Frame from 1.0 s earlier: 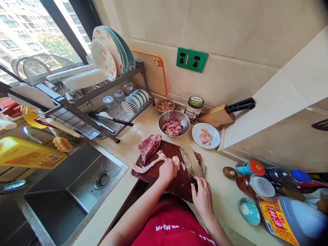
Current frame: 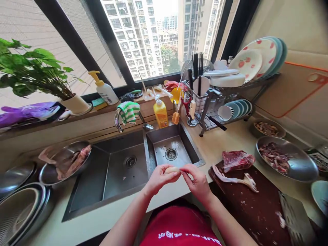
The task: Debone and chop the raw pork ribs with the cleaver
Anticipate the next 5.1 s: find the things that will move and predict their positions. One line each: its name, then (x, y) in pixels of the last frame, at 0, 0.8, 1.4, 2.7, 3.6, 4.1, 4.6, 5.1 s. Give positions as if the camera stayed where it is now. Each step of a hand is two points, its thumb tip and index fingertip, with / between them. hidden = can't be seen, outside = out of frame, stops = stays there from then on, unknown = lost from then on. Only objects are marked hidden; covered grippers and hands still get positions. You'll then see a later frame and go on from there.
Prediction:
cleaver with black handle: (297, 222) (297, 222) (297, 222) (297, 222) (297, 222) (297, 222) (293, 227) outside
small meat piece with pale skin: (172, 171) (157, 158) (157, 159) (154, 160) (154, 162) (155, 158) (194, 170) (262, 199)
left hand: (178, 173)/(177, 172) (162, 160)/(161, 163) (163, 159)/(162, 162) (160, 160)/(157, 163) (158, 160)/(157, 164) (156, 160)/(159, 158) (203, 176)/(198, 169) (272, 206)/(273, 207)
right hand: (184, 173)/(180, 171) (170, 152)/(168, 154) (166, 160)/(164, 161) (160, 161)/(158, 163) (161, 161)/(159, 162) (172, 161)/(168, 159) outside outside

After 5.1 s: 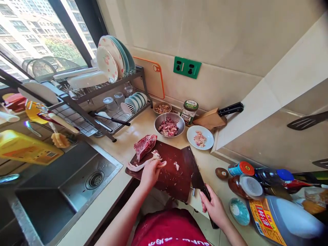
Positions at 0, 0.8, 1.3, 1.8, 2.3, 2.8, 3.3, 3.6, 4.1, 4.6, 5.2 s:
cleaver with black handle: (194, 171) (195, 179) (188, 187) (185, 187) (89, 228) outside (199, 200) (207, 186) (186, 166) (182, 157) (185, 161)
small meat piece with pale skin: (161, 164) (156, 169) (156, 169) (156, 169) (156, 169) (156, 169) (161, 168) (178, 156) (179, 159) (177, 157) (176, 158)
tiny meat scrap: (176, 165) (180, 169) (182, 172) (179, 168) hidden hidden hidden hidden hidden hidden hidden
left hand: (160, 167)/(161, 167) (177, 174)/(181, 170) (181, 176)/(184, 172) (178, 173)/(180, 169) (114, 190)/(118, 186) unknown
right hand: (200, 192)/(200, 188) (195, 198)/(195, 204) (191, 201)/(191, 206) (188, 199)/(187, 205) (126, 226)/(134, 227) outside (201, 214)/(200, 218) (206, 203)/(204, 209) (197, 185)/(195, 184) (191, 175)/(190, 173) (192, 178)/(192, 176)

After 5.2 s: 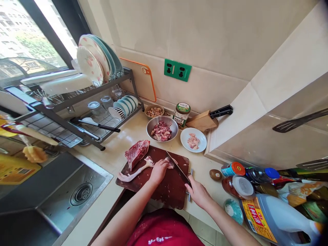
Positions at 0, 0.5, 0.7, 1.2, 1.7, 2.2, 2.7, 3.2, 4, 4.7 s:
cleaver with black handle: (179, 169) (172, 163) (177, 168) (179, 173) (192, 185) (178, 176) (180, 177) (190, 188) (204, 200) (195, 195)
small meat piece with pale skin: (170, 164) (168, 163) (170, 166) (173, 163) (174, 168) (164, 180) (173, 172) (170, 182) (170, 182) (174, 172)
left hand: (168, 166)/(170, 166) (163, 173)/(166, 170) (168, 167)/(171, 166) (168, 179)/(167, 178) (173, 169)/(172, 167) (162, 174)/(163, 174) (172, 172)/(173, 172) (172, 169)/(174, 164) (189, 147)/(190, 141) (171, 171)/(169, 171)
right hand: (187, 183)/(186, 181) (179, 176)/(180, 176) (185, 184)/(186, 184) (187, 188)/(187, 187) (196, 203)/(194, 200) (186, 194)/(185, 195) (185, 195)/(184, 195) (194, 205)/(193, 209) (210, 220)/(205, 223) (199, 214)/(196, 217)

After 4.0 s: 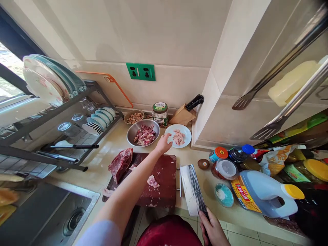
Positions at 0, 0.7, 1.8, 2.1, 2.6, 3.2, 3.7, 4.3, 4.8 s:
cleaver with black handle: (193, 192) (183, 190) (164, 171) (177, 178) (188, 167) (176, 179) (159, 178) (152, 174) (164, 169)
small meat piece with pale skin: (153, 182) (157, 174) (155, 173) (155, 168) (175, 139) hidden hidden hidden hidden
long pale bony meat strip: (110, 193) (110, 193) (110, 193) (110, 193) (110, 193) (125, 181) (141, 181) (142, 181) (137, 186)
left hand: (170, 145)/(171, 138) (157, 173)/(155, 174) (155, 175)/(158, 175) (155, 169)/(156, 164) (177, 144)/(176, 141) (147, 174)/(145, 169) (140, 183)/(142, 179) (141, 182)/(142, 181) (135, 186)/(134, 185)
right hand: (199, 210)/(198, 214) (188, 208)/(188, 211) (173, 187)/(173, 187) (182, 192)/(183, 190) (192, 183)/(194, 187) (183, 198)/(185, 193) (173, 189)/(172, 188) (164, 184)/(164, 185) (172, 180)/(174, 181)

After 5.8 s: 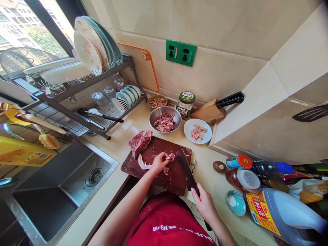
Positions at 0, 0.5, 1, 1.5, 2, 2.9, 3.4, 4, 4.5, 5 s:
cleaver with black handle: (187, 170) (180, 166) (170, 159) (175, 162) (171, 154) (178, 170) (184, 170) (182, 176) stops
small pink meat joint chunk: (171, 158) (170, 159) (168, 160) (170, 164) (169, 162) (168, 166) (170, 164) (170, 162) (166, 162) (168, 164)
left hand: (170, 160)/(168, 159) (167, 163)/(168, 164) (165, 164)/(168, 164) (166, 163)/(169, 162) (169, 164)/(172, 164) (166, 169)/(168, 168) (167, 169)/(169, 169) (170, 164)/(170, 164) (167, 161)/(165, 161) (164, 165)/(169, 161)
right hand: (193, 188)/(191, 188) (188, 182)/(186, 183) (179, 172)/(178, 174) (184, 178)/(183, 180) (180, 170)/(180, 171) (187, 186)/(186, 189) (191, 187)/(190, 190) (190, 194)/(189, 195) stops

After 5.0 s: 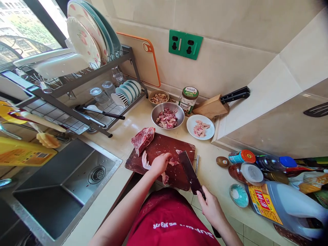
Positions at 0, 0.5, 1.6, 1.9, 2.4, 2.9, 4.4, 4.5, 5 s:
cleaver with black handle: (190, 173) (190, 176) (184, 176) (188, 172) (185, 173) (194, 173) (180, 157) (182, 147) (175, 154)
long pale bony meat strip: (147, 164) (147, 164) (147, 164) (147, 164) (147, 164) (147, 164) (166, 166) (166, 166) (160, 164)
small pink meat joint chunk: (173, 161) (171, 162) (171, 163) (171, 164) (167, 155) (177, 152) hidden hidden hidden
left hand: (169, 162)/(174, 158) (172, 164)/(171, 163) (169, 166)/(171, 166) (167, 165)/(170, 165) (167, 159)/(168, 154) (176, 155)/(176, 153) (164, 170)/(166, 168) (164, 170)/(166, 169) (162, 167)/(162, 165)
right hand: (197, 191)/(195, 191) (197, 194)/(194, 194) (194, 192)/(189, 191) (197, 189)/(193, 191) (194, 190)/(191, 188) (198, 186)/(197, 189) (189, 175)/(187, 173) (187, 172)/(186, 168) (184, 171)/(183, 170)

